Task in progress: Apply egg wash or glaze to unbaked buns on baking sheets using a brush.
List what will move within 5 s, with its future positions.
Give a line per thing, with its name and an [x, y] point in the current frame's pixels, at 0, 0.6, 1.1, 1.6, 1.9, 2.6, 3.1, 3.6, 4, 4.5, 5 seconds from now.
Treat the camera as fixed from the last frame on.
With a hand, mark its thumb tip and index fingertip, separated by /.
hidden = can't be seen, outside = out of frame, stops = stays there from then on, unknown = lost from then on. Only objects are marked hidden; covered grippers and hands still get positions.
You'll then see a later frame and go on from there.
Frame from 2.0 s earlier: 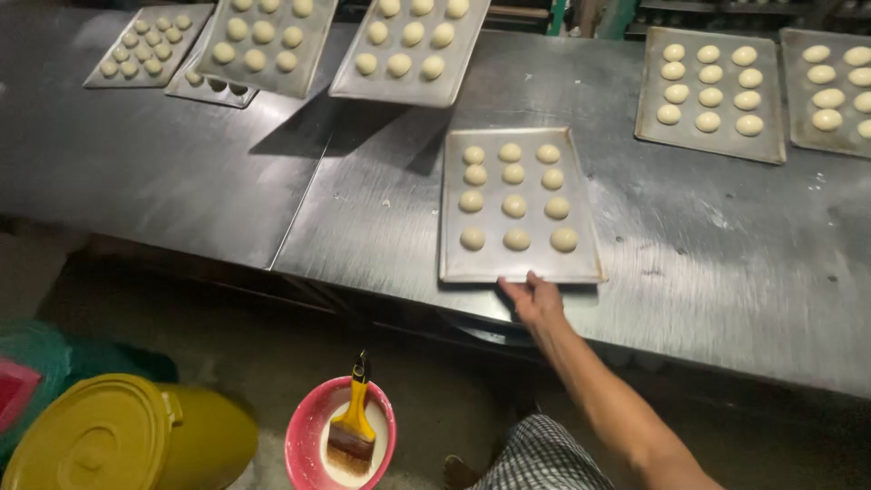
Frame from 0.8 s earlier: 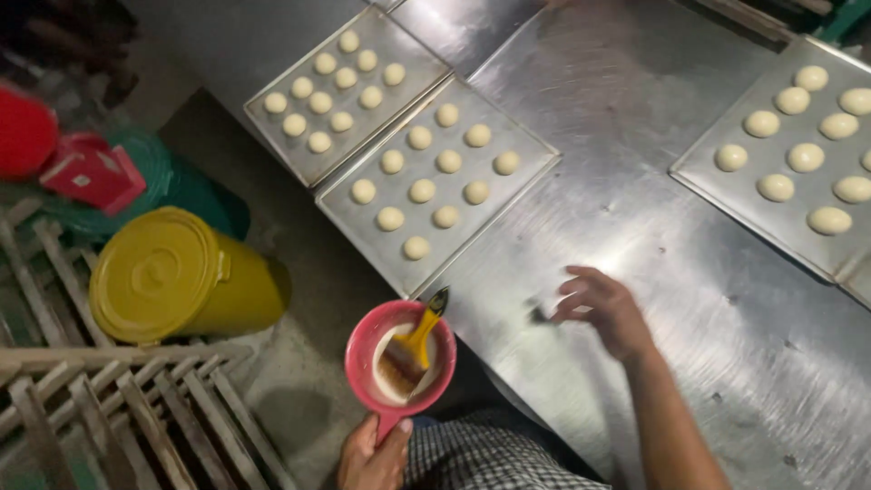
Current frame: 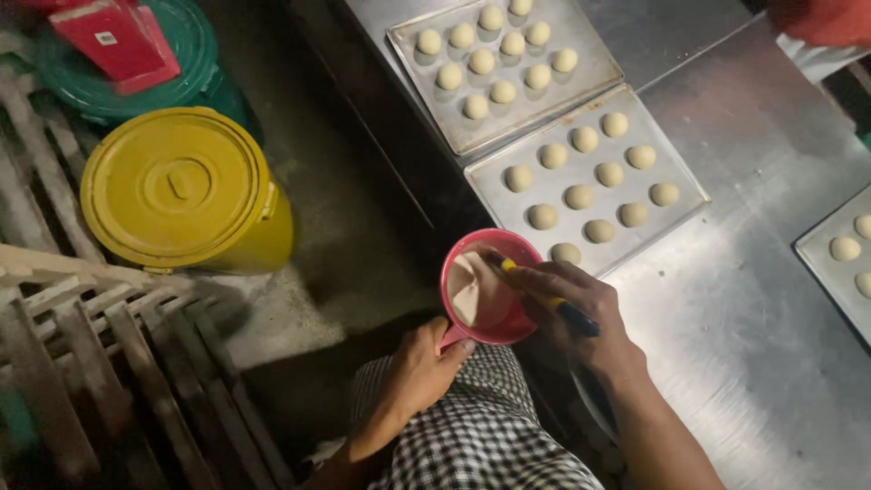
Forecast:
pink plastic dipper: [493, 286] [513, 255] [546, 262] [549, 260] [549, 265] [434, 250] [432, 229] [452, 216] [485, 201] [544, 216] [558, 236]
yellow-handled brush: [524, 279] [540, 242] [577, 268] [576, 252] [577, 271] [610, 204] [652, 197] [766, 178] [628, 329] [795, 290] outside
left hand: [472, 341]/[463, 331] [495, 310]/[491, 299] [521, 315]/[510, 306] [525, 315]/[511, 312] [521, 318]/[512, 309] [433, 312]/[429, 322] [431, 292]/[428, 303] [446, 277]/[437, 289] [476, 260]/[469, 268] [520, 269]/[509, 275] [525, 280]/[512, 283]
right hand: [526, 303]/[514, 274] [539, 273]/[524, 243] [553, 282]/[560, 267] [564, 278]/[562, 253] [559, 282]/[567, 267] [606, 204]/[606, 205] [644, 225]/[644, 209] [742, 191]/[748, 183] [629, 362]/[627, 341] [776, 294]/[785, 299] outside

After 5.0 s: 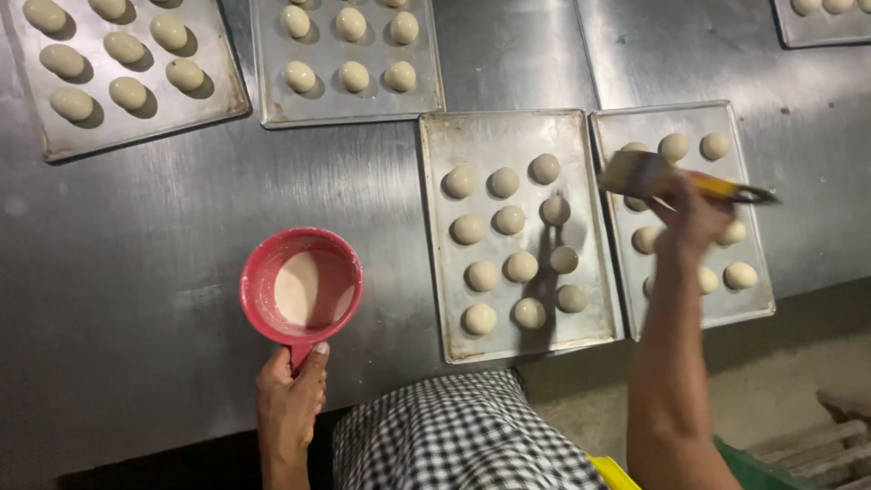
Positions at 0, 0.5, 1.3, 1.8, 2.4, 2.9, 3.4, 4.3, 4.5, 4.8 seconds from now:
pink plastic dipper: [301, 286] [336, 273] [341, 304] stops
yellow-handled brush: [678, 181] [385, 248] [360, 296] stops
round dough bun: [459, 182] [459, 182] [477, 201] [471, 190] [465, 183] [472, 179] [502, 183] stops
round dough bun: [504, 182] [504, 182] [504, 182] [504, 182] [512, 169] [515, 175] [536, 185] stops
round dough bun: [544, 169] [544, 169] [561, 184] [565, 176] hidden hidden [556, 167] [549, 191] [553, 191] [591, 188]
round dough bun: [467, 229] [467, 229] [467, 229] [467, 229] [467, 229] [467, 229] [490, 238] [487, 234] stops
round dough bun: [509, 219] [509, 219] [509, 219] [509, 219] [509, 219] [509, 219] [509, 219] [536, 231] [550, 229] [550, 229]
round dough bun: [555, 210] [555, 210] [555, 210] [555, 210] [555, 210] [555, 210] [555, 210] [555, 210] [555, 210] [597, 232]
left hand: [324, 346]/[319, 357] [356, 330]/[340, 328] [465, 230]/[460, 191] [452, 218]/[454, 197] [458, 219]/[455, 188] [464, 214]/[458, 173] [470, 270]/[463, 237] [470, 257]/[461, 222] stops
right hand: [671, 174]/[679, 172] [378, 253]/[385, 237] [539, 217]/[531, 178] [544, 207]/[537, 183] [498, 204]/[492, 178] [511, 207]/[507, 170] [545, 190]/[554, 161] [527, 228]/[538, 190] [539, 211]/[543, 176] [548, 245]/[565, 206]

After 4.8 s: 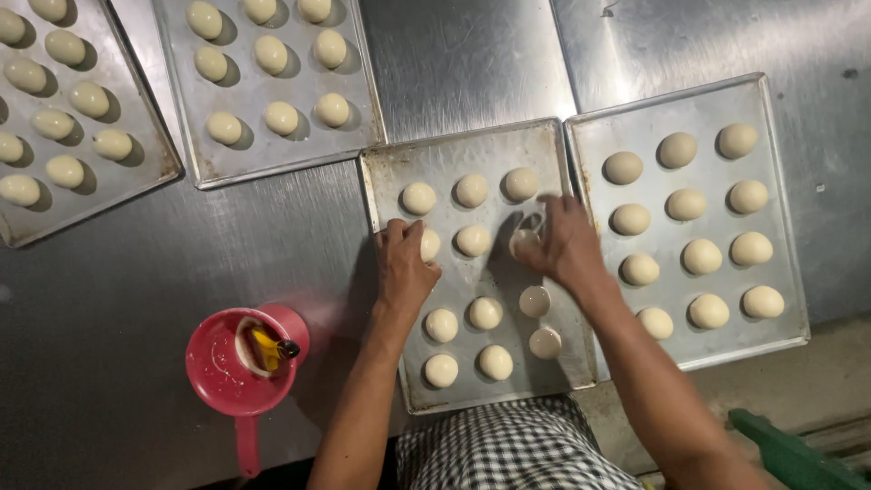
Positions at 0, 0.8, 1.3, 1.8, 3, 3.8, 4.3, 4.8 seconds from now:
pink plastic dipper: [244, 361] [244, 361] [244, 361] [244, 361] [244, 361] [244, 361] [244, 361] [211, 350]
yellow-handled brush: [268, 347] [268, 347] [268, 347] [268, 347] [268, 347] [268, 347] [268, 347] [239, 336]
round dough bun: [441, 324] [444, 312] [444, 284] [434, 265] [421, 232] stops
round dough bun: [485, 313] [485, 313] [493, 284] [475, 271] stops
round dough bun: [533, 301] [533, 301] [533, 301] [534, 294] [511, 243] stops
round dough bun: [441, 369] [441, 369] [441, 369] [441, 369] [430, 296] [426, 269] stops
round dough bun: [495, 362] [495, 362] [495, 362] [495, 362] [469, 292] [468, 268] stops
round dough bun: [544, 343] [544, 343] [544, 343] [544, 343] [544, 343] [517, 317] [518, 322] [485, 412]
left hand: [433, 263]/[424, 223] [457, 331]/[450, 292] [460, 302]/[455, 275] [457, 298]/[437, 258] [437, 328]/[437, 302] [291, 377]/[250, 352] [247, 391]/[184, 375] [246, 379]/[241, 398]
right hand: [518, 244]/[535, 198] [510, 261]/[534, 222] [486, 300]/[490, 272] [534, 317]/[542, 280] [465, 327]/[476, 293] [506, 316]/[524, 287] [514, 302]/[538, 289] [472, 317]/[499, 288]

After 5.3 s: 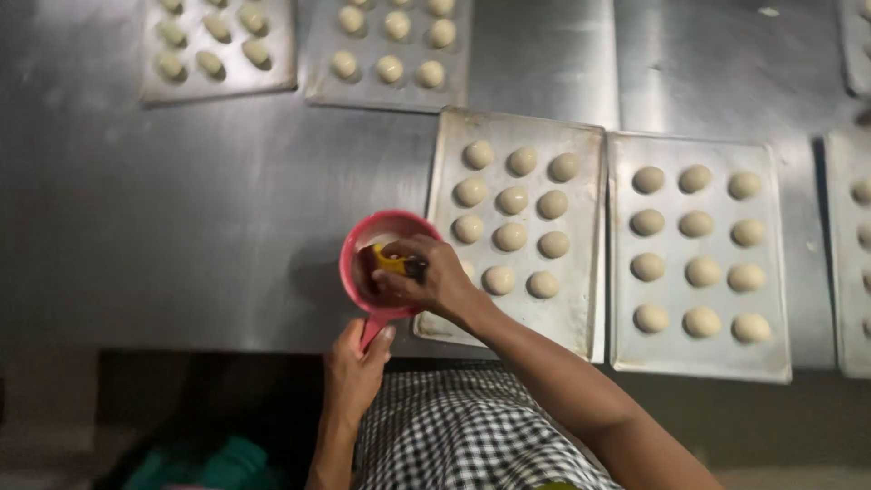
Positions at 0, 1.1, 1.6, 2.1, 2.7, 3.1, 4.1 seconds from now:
pink plastic dipper: [391, 264] [416, 257] [436, 263] [481, 259] [505, 262] [440, 270] [371, 304]
yellow-handled brush: [392, 263] [436, 253] [439, 287] [520, 242] [619, 235] [688, 220] [614, 148]
left hand: [388, 326]/[375, 342] [397, 308]/[388, 310] [422, 318]/[401, 325] [462, 316]/[442, 325] [478, 327]/[461, 335] [433, 344]/[429, 357] [387, 387]/[388, 379]
right hand: [387, 273]/[392, 248] [441, 278]/[432, 247] [435, 296]/[439, 276] [517, 254]/[528, 239] [635, 230]/[640, 220] [720, 214]/[716, 208] [623, 171]/[614, 153]

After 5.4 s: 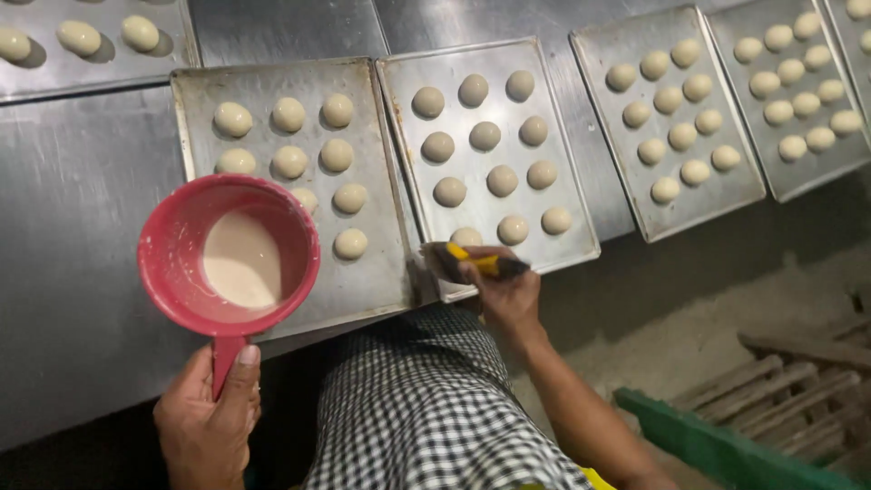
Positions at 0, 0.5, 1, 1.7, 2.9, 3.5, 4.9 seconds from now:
pink plastic dipper: [229, 255] [194, 262] [177, 273] [183, 265] [168, 253] [144, 248] [179, 213]
yellow-handled brush: [467, 261] [542, 171] [624, 148] [489, 112] [499, 177] [490, 109] [451, 186]
left hand: [252, 353]/[252, 355] [221, 369]/[223, 366] [215, 376]/[216, 380] [215, 359]/[220, 359] [190, 344]/[198, 358] [155, 340]/[168, 345] [168, 305]/[166, 325]
right hand: [475, 260]/[481, 249] [539, 177]/[546, 169] [606, 147]/[613, 148] [490, 115]/[494, 88] [491, 180]/[493, 170] [495, 98]/[502, 97] [445, 181]/[453, 174]

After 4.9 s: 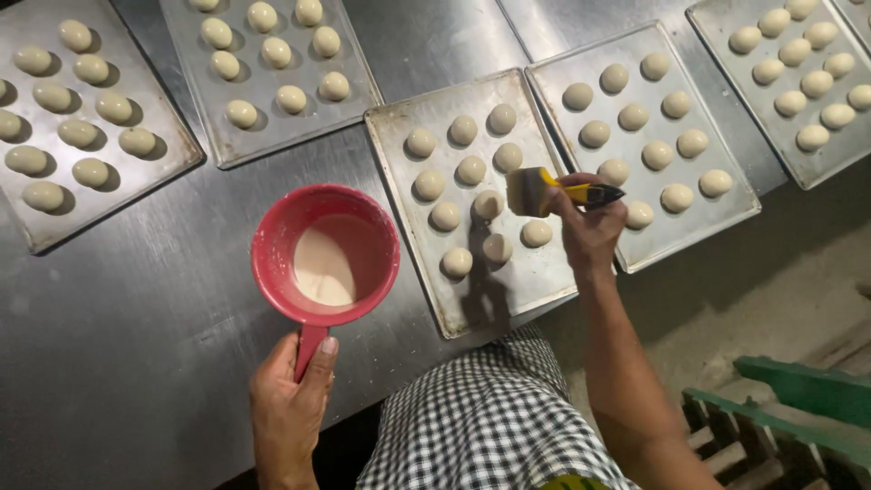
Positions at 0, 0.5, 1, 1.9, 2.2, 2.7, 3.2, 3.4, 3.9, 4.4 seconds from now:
pink plastic dipper: [325, 255] [326, 254] [318, 266] [427, 297] [438, 355] [468, 402] [550, 375] [570, 354] [616, 320] [577, 330]
yellow-handled brush: [558, 192] [543, 233] [681, 240] [652, 282] [621, 138] [477, 206] [683, 220] [719, 224] [649, 291] [677, 228]
left hand: [331, 341]/[327, 360] [331, 338]/[327, 351] [333, 354]/[332, 357] [470, 386]/[457, 373] [503, 430]/[487, 416] [536, 460]/[527, 453] [603, 435]/[600, 441] [620, 417]/[614, 424] [649, 387]/[629, 388] [606, 395]/[588, 394]
right hand: [551, 188]/[559, 181] [559, 225]/[563, 219] [681, 244]/[688, 227] [679, 293]/[649, 290] [624, 132]/[619, 124] [507, 195]/[483, 192] [695, 220]/[682, 198] [711, 236]/[708, 209] [652, 298]/[654, 285] [686, 228]/[681, 209]

